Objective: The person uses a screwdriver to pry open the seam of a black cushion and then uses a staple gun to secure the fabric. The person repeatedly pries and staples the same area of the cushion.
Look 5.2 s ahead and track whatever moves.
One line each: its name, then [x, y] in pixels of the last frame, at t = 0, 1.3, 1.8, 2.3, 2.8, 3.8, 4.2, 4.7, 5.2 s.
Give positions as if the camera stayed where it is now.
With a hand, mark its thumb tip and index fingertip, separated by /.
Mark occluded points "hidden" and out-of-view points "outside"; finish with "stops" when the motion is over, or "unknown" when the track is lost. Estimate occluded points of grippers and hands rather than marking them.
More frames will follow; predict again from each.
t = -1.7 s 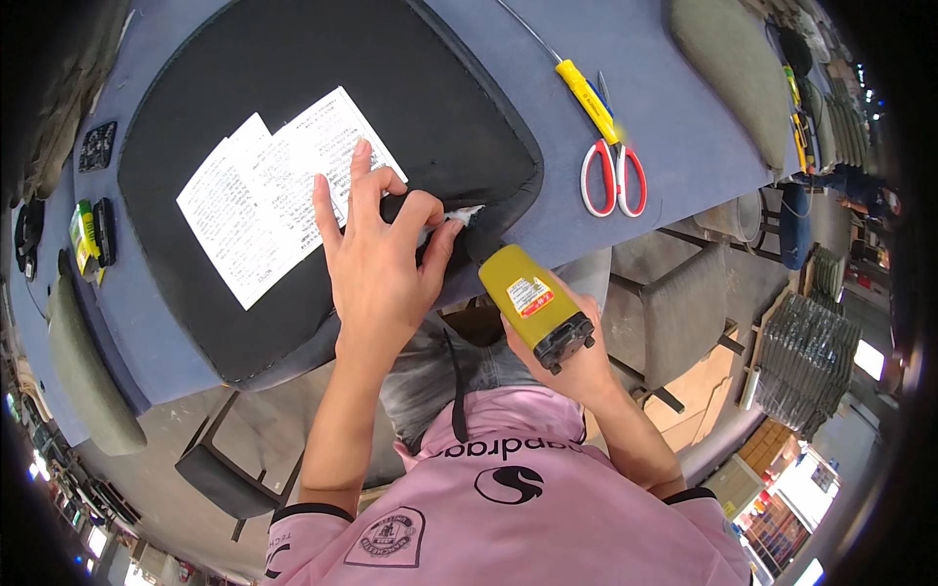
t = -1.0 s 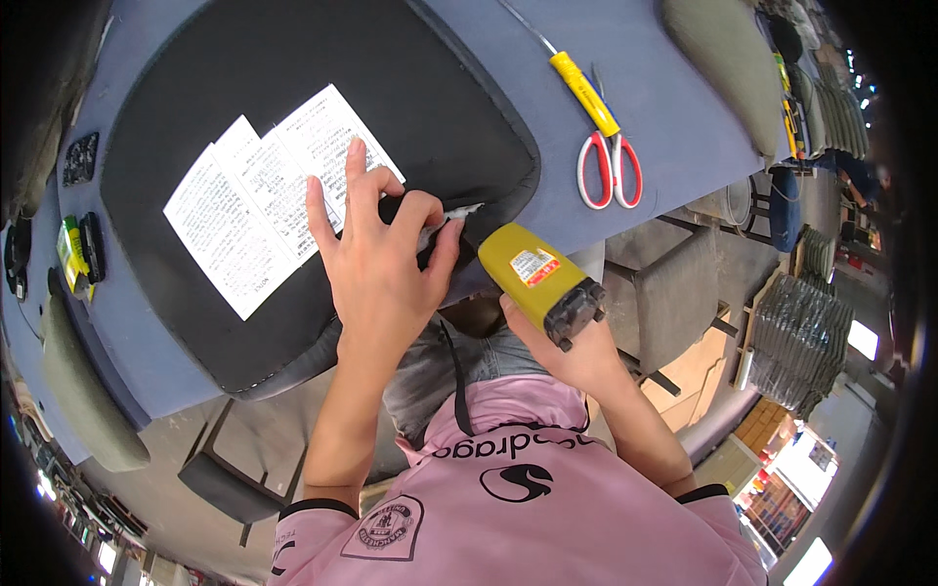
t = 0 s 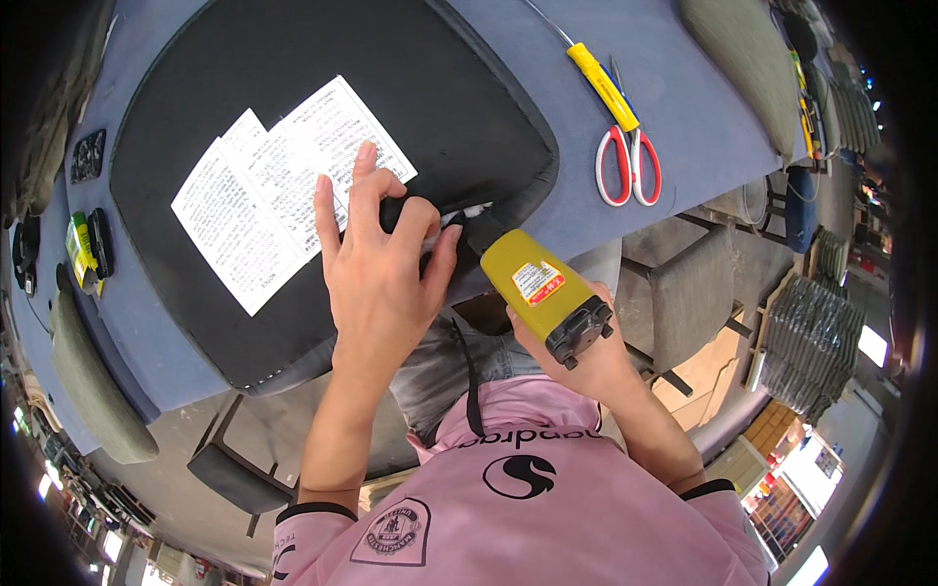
yellow pneumatic staple gun: [538, 289] [558, 340] [529, 360] [486, 322] [516, 338] [726, 179] [716, 176] [715, 198] [555, 310]
black seat cushion with white labels: [322, 168] [318, 186] [321, 186] [321, 184] [316, 173] [298, 143] [189, 63] [253, 111] [314, 148]
left hand: [439, 229]/[425, 232] [348, 276]/[340, 255] [426, 264]/[399, 254] [408, 247]/[392, 241] [395, 266]/[376, 226] [309, 341]/[290, 275] [95, 316]/[20, 276] [269, 338]/[210, 311] [431, 265]/[372, 172]
right hand: [513, 323]/[513, 295] [517, 370]/[519, 332] [500, 385]/[502, 338] [475, 361]/[478, 313] [489, 366]/[501, 313] [695, 185]/[695, 199] [704, 173]/[703, 184] [698, 194]/[692, 202] [521, 346]/[536, 312]

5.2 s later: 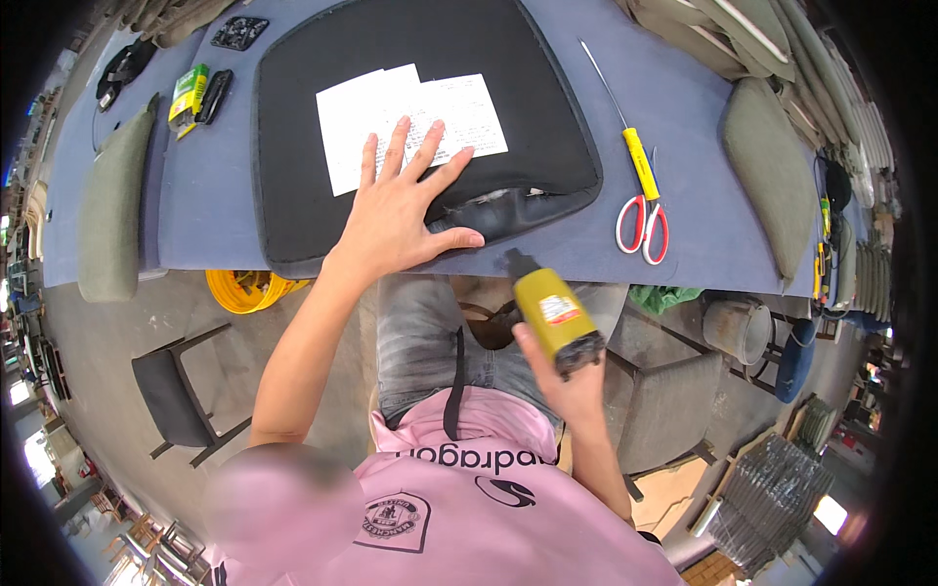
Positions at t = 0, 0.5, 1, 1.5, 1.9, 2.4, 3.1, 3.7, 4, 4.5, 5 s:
yellow pneumatic staple gun: [555, 315] [531, 289] [537, 273] [519, 300] [614, 361] [672, 376] [633, 371] [549, 366] [540, 374] [632, 355] [682, 391]
black seat cushion with white labels: [422, 129] [416, 150] [416, 150] [415, 150] [410, 122] stops
left hand: [476, 237]/[468, 151] [462, 216]/[477, 162] unknown
right hand: [518, 335]/[539, 313] [480, 316]/[505, 284] [482, 303]/[498, 283] [470, 325]/[490, 295] [528, 361]/[541, 335] [614, 385]/[631, 331] [556, 367]/[586, 335] [514, 381]/[538, 338] [514, 392]/[537, 341] [570, 372]/[540, 334] [670, 434]/[638, 381]

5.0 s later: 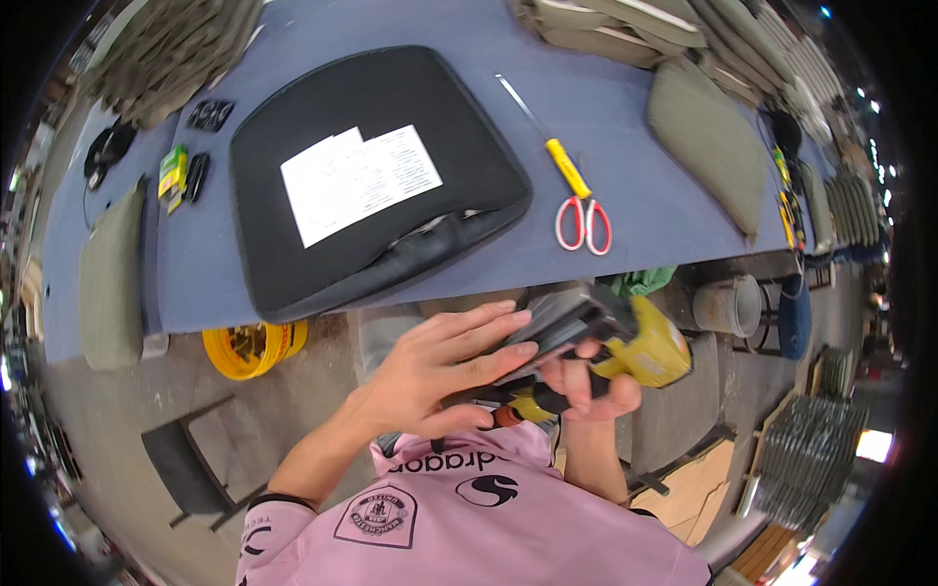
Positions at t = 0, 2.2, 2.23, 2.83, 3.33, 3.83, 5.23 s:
yellow pneumatic staple gun: [630, 344] [482, 297] [483, 296] [471, 303] [458, 304] [509, 318] [514, 293]
black seat cushion with white labels: [369, 179] [374, 211] [374, 210] [373, 207] [374, 196] [370, 196] [372, 205]
left hand: [491, 416]/[515, 346] [397, 264]/[402, 213] [394, 262]/[401, 214] [376, 256]/[395, 213] [386, 256]/[388, 239] [445, 245]/[439, 190] [432, 223]/[424, 224]
right hand: [634, 389]/[582, 344] [439, 332]/[451, 318] [440, 333]/[452, 320] [430, 334]/[443, 305] [441, 353]/[456, 296] [470, 343]/[488, 318] [471, 315]/[483, 310]

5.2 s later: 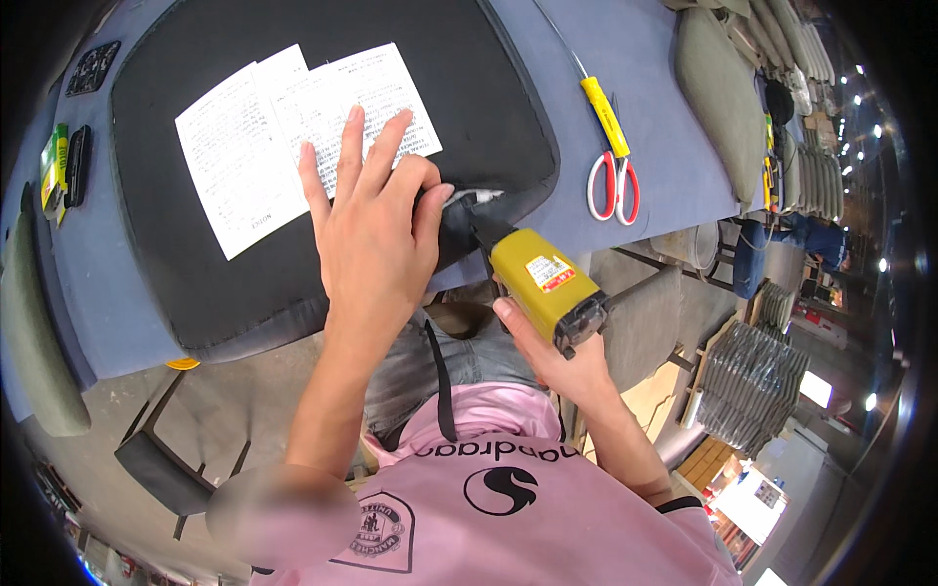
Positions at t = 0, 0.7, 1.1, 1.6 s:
yellow pneumatic staple gun: [544, 283] [549, 257] [542, 310] [530, 271]
left hand: [435, 188]/[423, 191] [443, 205]/[431, 206] [389, 221]/[387, 210] [395, 228]/[389, 220]
right hand: [493, 314]/[501, 299] [496, 286]/[501, 268] [486, 330]/[496, 305] [482, 308]/[480, 280]

